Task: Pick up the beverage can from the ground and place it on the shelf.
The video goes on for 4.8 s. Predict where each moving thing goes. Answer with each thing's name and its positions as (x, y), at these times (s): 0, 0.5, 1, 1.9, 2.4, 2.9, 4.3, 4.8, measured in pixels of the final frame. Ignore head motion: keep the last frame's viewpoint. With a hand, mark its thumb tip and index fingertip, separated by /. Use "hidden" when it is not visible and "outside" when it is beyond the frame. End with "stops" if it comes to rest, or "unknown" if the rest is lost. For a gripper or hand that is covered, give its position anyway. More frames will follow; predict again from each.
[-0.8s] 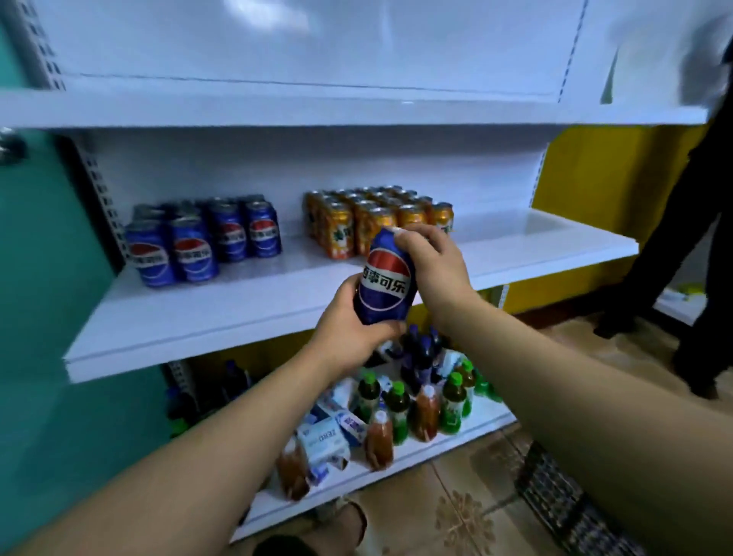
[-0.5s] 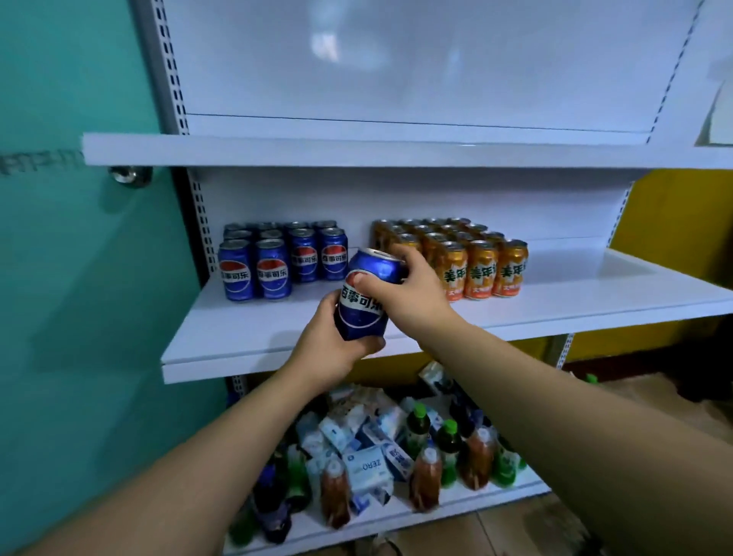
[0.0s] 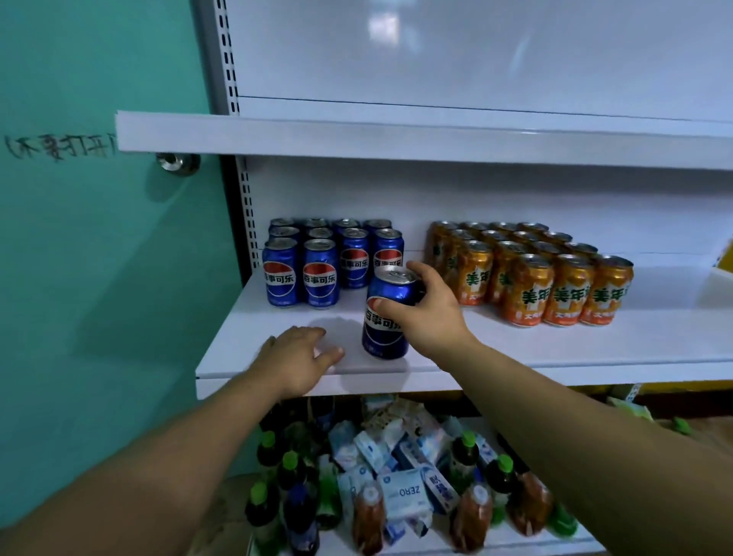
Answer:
blue Pepsi can: (389, 313) (362, 293) (357, 278) (359, 272) stops
left hand: (341, 344)/(324, 324) (339, 347)/(323, 317) (337, 346)/(322, 318) (337, 346)/(321, 318) (373, 351)/(351, 329) outside/(595, 522) outside outside/(627, 524)
right hand: (374, 298)/(404, 260) (352, 289)/(374, 257) (347, 275)/(362, 250) (357, 277)/(373, 254) (508, 339)/(532, 306) (670, 520)/(701, 489) outside outside/(704, 530)

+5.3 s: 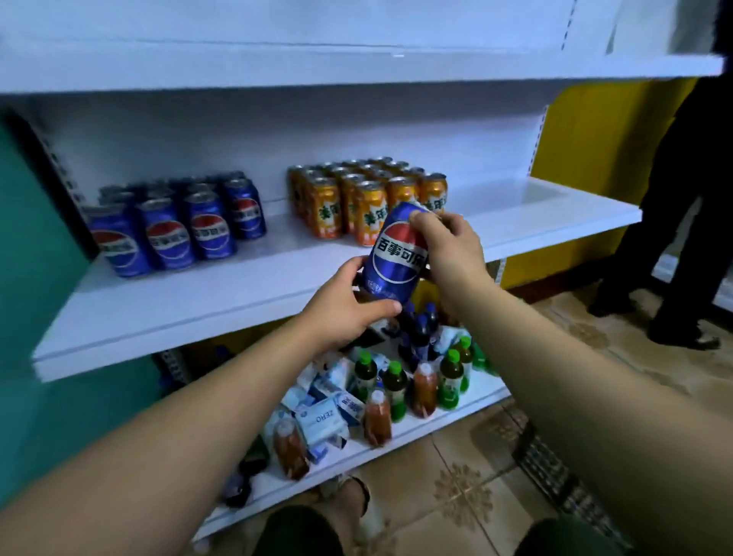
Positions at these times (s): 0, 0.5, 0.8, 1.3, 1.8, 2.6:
blue Pepsi can: (396, 254) (241, 248) (236, 240) (234, 223) (236, 217) (245, 214)
left hand: (400, 306)/(381, 262) (244, 312)/(223, 279) (224, 297)/(208, 280) (236, 289)/(219, 270) stops
right hand: (408, 214)/(421, 215) (253, 218)/(275, 206) (244, 223)/(261, 205) (246, 212)/(255, 196) (247, 207)/(254, 191) (246, 228)/(253, 193)

